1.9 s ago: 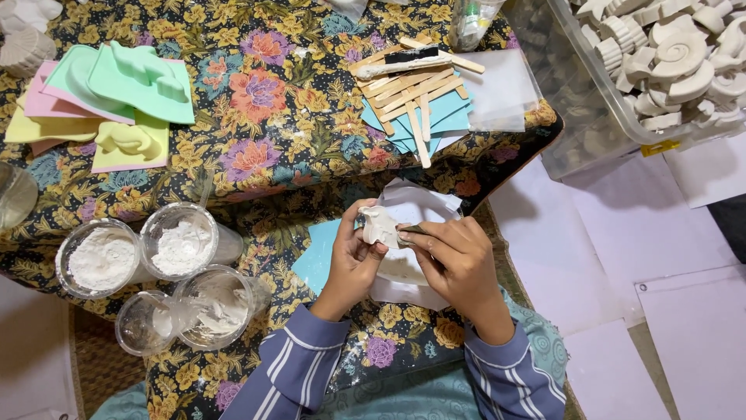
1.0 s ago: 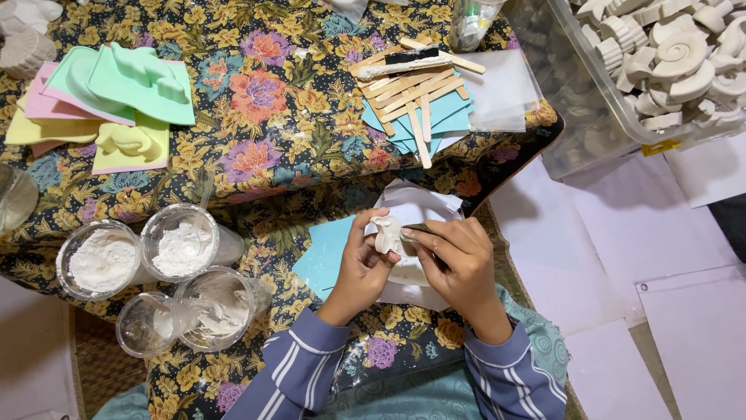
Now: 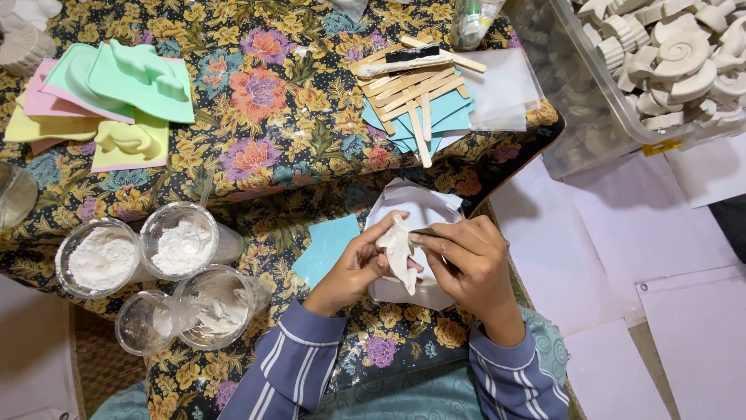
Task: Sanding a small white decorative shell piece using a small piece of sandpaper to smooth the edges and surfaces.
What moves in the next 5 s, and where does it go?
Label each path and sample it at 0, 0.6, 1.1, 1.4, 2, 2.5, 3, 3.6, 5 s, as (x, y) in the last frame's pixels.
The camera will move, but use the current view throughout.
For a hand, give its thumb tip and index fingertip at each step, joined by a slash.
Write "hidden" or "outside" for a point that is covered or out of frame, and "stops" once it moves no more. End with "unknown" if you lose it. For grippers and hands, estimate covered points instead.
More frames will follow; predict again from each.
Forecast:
small white plaster shell piece: (399, 251) (403, 254) (399, 259) (398, 246) (387, 236) (396, 247) (416, 248) (416, 251) (418, 255)
dark folded piece of sandpaper: (425, 233) (426, 227) (429, 227) (454, 226) (434, 243) (452, 245) (460, 240) (455, 241) (462, 235)
left hand: (391, 260)/(405, 207) (394, 257)/(407, 210) (391, 252)/(412, 210) (388, 256)/(405, 208) (399, 245)/(398, 218) (411, 258)/(404, 240) (377, 230)/(395, 224) (406, 251)/(415, 239) (398, 244)/(410, 241)
right hand: (424, 240)/(416, 240) (423, 234)/(416, 234) (426, 235)/(419, 235) (443, 223)/(435, 213) (402, 262)/(414, 245) (418, 256)/(437, 249) (425, 242)/(449, 238) (423, 244)/(441, 237) (432, 235)/(449, 228)

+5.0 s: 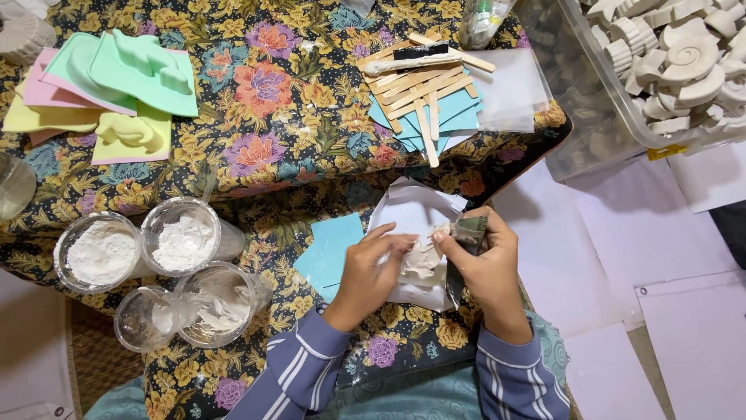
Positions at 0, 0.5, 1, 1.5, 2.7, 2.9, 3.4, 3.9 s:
small white plaster shell piece: (423, 254) (423, 250) (419, 240) (427, 238) (412, 251) (402, 242) stops
dark folded piece of sandpaper: (469, 234) (467, 237) (464, 235) (473, 230) (426, 293) (430, 292) (469, 221) (443, 241)
left hand: (404, 242)/(416, 240) (401, 239)/(414, 218) (395, 236)/(407, 230) (383, 226)/(404, 220) (384, 229)/(418, 243) (400, 239)/(411, 209) (411, 247)/(417, 227) (397, 238)/(416, 223)
right hand: (438, 234)/(455, 228) (437, 228)/(456, 225) (438, 224)/(457, 222) (451, 214)/(466, 217) (398, 286)/(413, 280) (413, 290)/(418, 282) (464, 230)/(482, 205) (428, 253)/(419, 250)

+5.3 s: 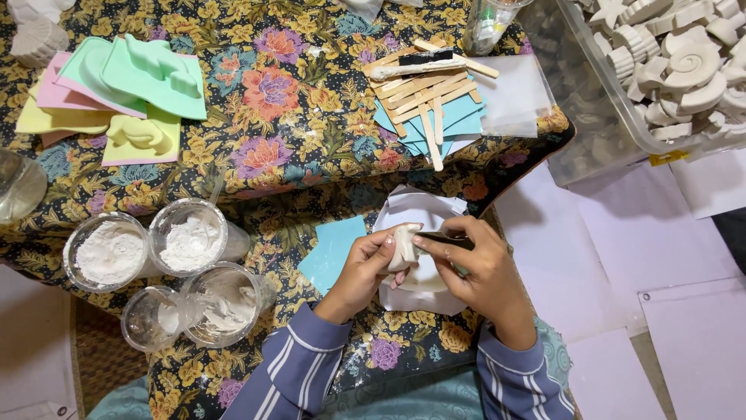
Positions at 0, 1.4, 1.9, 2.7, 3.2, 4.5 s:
dark folded piece of sandpaper: (446, 240) (459, 218) (442, 223) (449, 224) (450, 219) (450, 240)
left hand: (394, 237)/(415, 222) (412, 253)/(406, 227) (409, 247)/(401, 233) (411, 248)/(405, 235) (414, 248)/(407, 229) (415, 258)/(389, 209)
right hand: (438, 251)/(419, 246) (455, 236)/(435, 215) (434, 237)/(418, 227) (442, 232)/(427, 226) (444, 229)/(433, 222) (457, 246)/(434, 248)

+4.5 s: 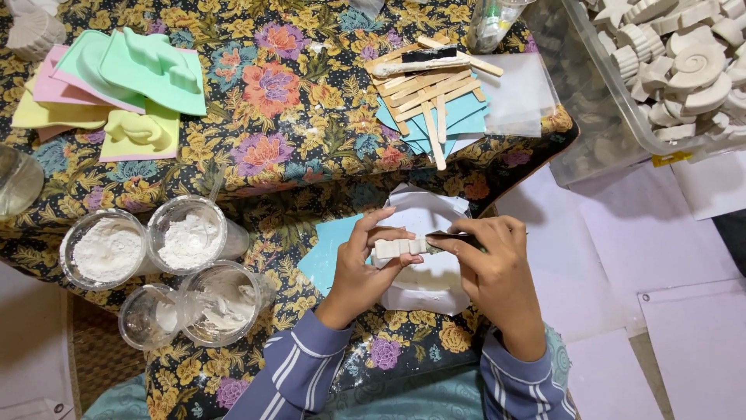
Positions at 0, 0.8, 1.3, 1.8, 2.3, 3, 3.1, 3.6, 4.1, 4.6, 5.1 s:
small white plaster shell piece: (400, 247) (398, 244) (396, 240) (409, 249) (409, 252) (407, 255) (407, 252) (406, 255) (408, 254) (413, 250) (417, 245)
dark folded piece of sandpaper: (452, 240) (459, 232) (477, 218) (446, 238) (453, 239) (452, 235) (448, 237) (463, 230) (448, 237) (469, 220) (462, 244)
left hand: (417, 258)/(391, 208) (414, 255)/(382, 205) (395, 240)/(387, 200) (400, 238)/(416, 226) (400, 241)/(416, 231) (401, 240)/(420, 233) (397, 236)/(416, 231) (395, 238)/(411, 234) (398, 240)/(418, 233) (414, 254)/(411, 218) (419, 259)/(411, 227)
right hand: (459, 246)/(435, 248) (457, 247)/(424, 230) (473, 234)/(445, 210) (442, 251)/(420, 245) (447, 246)/(424, 245) (450, 235)/(426, 235) (445, 238)/(423, 242) (455, 239)/(436, 234) (444, 238)/(423, 243) (463, 222)/(459, 202) (432, 254)/(444, 222)

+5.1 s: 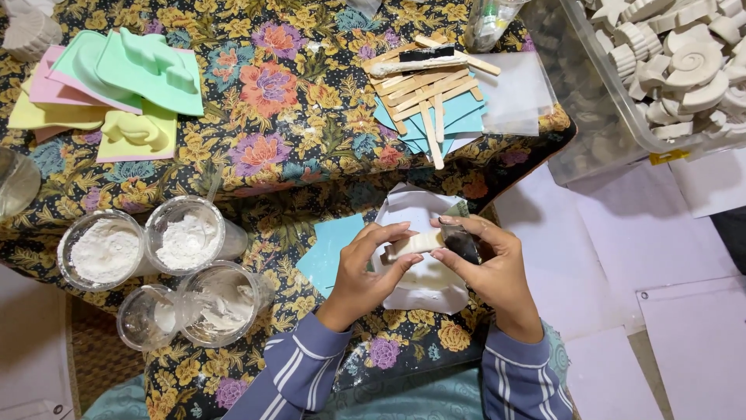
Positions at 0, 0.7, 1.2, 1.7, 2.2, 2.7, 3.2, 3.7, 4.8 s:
small white plaster shell piece: (415, 244) (417, 234) (412, 236) (413, 235) (412, 235) (412, 236) (409, 235) (408, 232) (404, 230)
dark folded piece of sandpaper: (459, 243) (473, 222) (455, 224) (455, 223) (452, 220) (450, 218) (443, 224) (433, 235) (434, 231)
left hand: (417, 257)/(409, 226) (411, 252)/(408, 231) (412, 249)/(408, 235) (413, 248)/(407, 234) (414, 247)/(410, 233) (414, 250)/(410, 233) (414, 248)/(408, 233) (409, 247)/(403, 233) (406, 244)/(395, 234)
right hand: (430, 252)/(442, 221) (457, 229)/(453, 215) (446, 229)/(434, 214) (447, 229)/(436, 216) (448, 227)/(438, 217) (438, 228)/(432, 216) (431, 235)/(424, 223) (420, 245)/(413, 232) (422, 239)/(416, 225)

